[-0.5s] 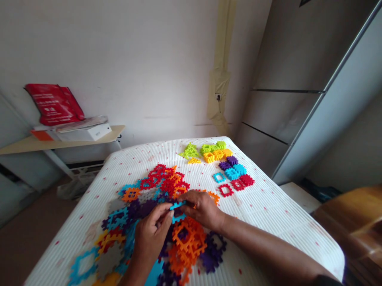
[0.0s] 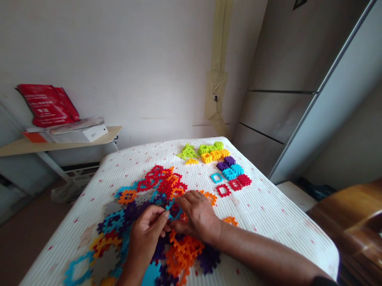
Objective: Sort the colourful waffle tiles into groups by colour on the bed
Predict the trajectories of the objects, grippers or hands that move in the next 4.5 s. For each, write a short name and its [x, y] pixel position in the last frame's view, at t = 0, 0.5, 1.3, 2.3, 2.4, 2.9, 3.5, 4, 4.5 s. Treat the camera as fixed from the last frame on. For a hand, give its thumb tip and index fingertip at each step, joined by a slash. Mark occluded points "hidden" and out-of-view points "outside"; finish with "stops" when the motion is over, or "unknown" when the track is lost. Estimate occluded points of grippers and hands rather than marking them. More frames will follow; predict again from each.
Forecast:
light blue waffle tile: [171, 210] [211, 174] [214, 177] hidden hidden hidden [217, 177] [217, 177] hidden
light blue waffle tile: hidden hidden hidden hidden hidden [159, 195] [163, 196] [179, 204] [202, 178]
left hand: [170, 212]/[166, 216] [162, 209]/[160, 204] [156, 209]/[155, 204] [151, 201]/[157, 200] [154, 198]/[159, 198] [153, 194]/[159, 195] [154, 200]/[158, 189] [173, 213]/[182, 211] [172, 210]/[179, 201]
right hand: [170, 224]/[176, 207] [210, 179]/[214, 175] [213, 178]/[217, 176] [202, 182]/[204, 185] [201, 183]/[204, 187] [203, 182]/[204, 187] [198, 186]/[198, 190] [184, 213]/[184, 203] [205, 186]/[206, 179]

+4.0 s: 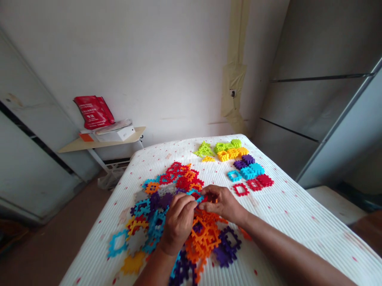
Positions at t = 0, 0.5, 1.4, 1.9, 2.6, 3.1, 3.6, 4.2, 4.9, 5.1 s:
light blue waffle tile: [196, 198] [218, 176] [232, 175] [234, 174] [234, 174] [234, 174] [234, 174] [234, 174] hidden hidden
light blue waffle tile: hidden hidden hidden hidden [149, 211] [185, 201] [199, 204] [205, 204] [234, 173] [234, 173]
left hand: [191, 205]/[199, 204] [189, 202]/[196, 195] [186, 201]/[190, 193] [145, 194]/[145, 192] [146, 214]/[144, 223] [176, 206]/[175, 207] [193, 210]/[196, 213] [197, 211]/[201, 212] [191, 206]/[196, 202] [190, 205]/[195, 201]
right hand: [200, 207]/[201, 198] [221, 183]/[222, 177] [235, 179]/[236, 179] [235, 180]/[237, 180] [230, 176]/[231, 176] [210, 192]/[209, 196] [207, 210]/[204, 205] [210, 215]/[207, 204] [236, 177]/[238, 176] [236, 178]/[238, 178]

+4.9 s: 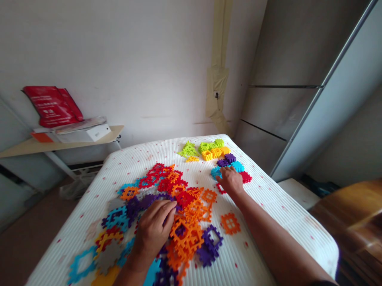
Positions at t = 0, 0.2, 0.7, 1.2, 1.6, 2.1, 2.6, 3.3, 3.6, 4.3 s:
light blue waffle tile: [118, 239] [118, 239] [118, 239] [145, 227] [159, 212] [168, 217] [217, 169] stops
left hand: [172, 209]/[178, 204] [172, 208]/[177, 203] [136, 222]/[134, 226] [146, 223]/[141, 227] [160, 212]/[152, 218] [167, 213]/[159, 219] [156, 203]/[156, 202] [149, 201]/[148, 203] [139, 223]/[136, 228] [124, 247]/[127, 246]
right hand: [219, 175]/[221, 175] [219, 176]/[221, 176] [213, 174]/[214, 173] [209, 176]/[209, 177] [179, 220]/[174, 205] [179, 223]/[169, 212] [217, 174]/[218, 170] [219, 174]/[221, 175] [216, 170]/[218, 167] [216, 170]/[217, 169]

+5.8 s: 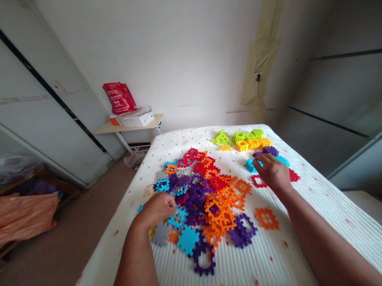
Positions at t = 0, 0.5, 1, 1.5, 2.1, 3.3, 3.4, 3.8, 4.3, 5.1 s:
light blue waffle tile with window: [177, 217] [201, 188] [220, 189] [276, 161] [272, 162] [273, 163] [273, 163] [273, 163] [273, 163] hidden
light blue waffle tile: [181, 191] hidden hidden hidden hidden [185, 186] [187, 185] [202, 186] [227, 177] [258, 159]
left hand: [176, 210]/[173, 212] [194, 190]/[193, 191] [212, 195]/[216, 193] [206, 191]/[210, 187] [196, 186]/[199, 182] [184, 191]/[179, 187] [185, 192]/[182, 185] [198, 191]/[195, 178] [217, 177]/[217, 173] [214, 178]/[209, 173]
right hand: [256, 161]/[255, 161] [225, 184]/[223, 183] [228, 197]/[222, 180] [280, 167]/[274, 153] [278, 165]/[268, 157] [250, 199]/[240, 198] [250, 198]/[240, 198] [249, 192]/[240, 191] [234, 195]/[231, 174] [266, 162]/[250, 154]

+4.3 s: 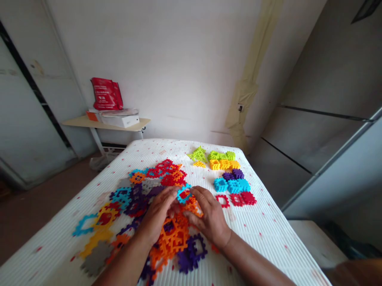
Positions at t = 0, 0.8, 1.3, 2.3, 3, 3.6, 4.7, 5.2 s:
light blue waffle tile: [184, 194] [222, 180] [220, 185] stops
light blue waffle tile with window: [122, 195] [122, 195] [122, 195] [122, 195] [122, 198] [133, 196] [217, 173] [234, 184]
left hand: [176, 192]/[180, 189] [172, 193]/[172, 187] [175, 194]/[175, 188] [175, 197]/[174, 189] [118, 204]/[116, 200] [130, 191]/[127, 193] [170, 192]/[167, 188] [167, 192]/[165, 189]
right hand: [188, 213]/[189, 191] [229, 184]/[218, 174] [228, 188]/[214, 175] [221, 192]/[211, 179] [214, 189]/[208, 174] [212, 193]/[205, 180] [218, 182]/[219, 173] [235, 186]/[238, 183]

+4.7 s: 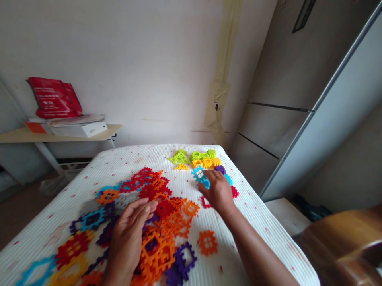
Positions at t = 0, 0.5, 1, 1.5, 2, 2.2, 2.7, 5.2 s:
light blue waffle tile with window: [200, 174] [217, 181] stops
light blue waffle tile: [93, 218] [93, 218] [93, 218] [86, 221] [93, 222] [99, 212] [168, 205] [205, 184]
light blue open-frame waffle tile: [36, 273] [36, 273] [36, 273] [36, 273] [36, 273] [36, 273] [36, 273] [75, 228]
left hand: [149, 206]/[146, 201] [146, 207]/[144, 203] [73, 209]/[76, 206] [82, 215]/[74, 210] [90, 218]/[89, 218] [91, 213]/[87, 213] [163, 204]/[158, 198] [69, 228]/[59, 227]
right hand: [201, 184]/[202, 174] [219, 184]/[221, 180] [219, 176]/[220, 173] [216, 177]/[217, 174] [219, 174]/[218, 174] [215, 176]/[212, 176] [169, 218]/[172, 200] [180, 203]/[181, 203]

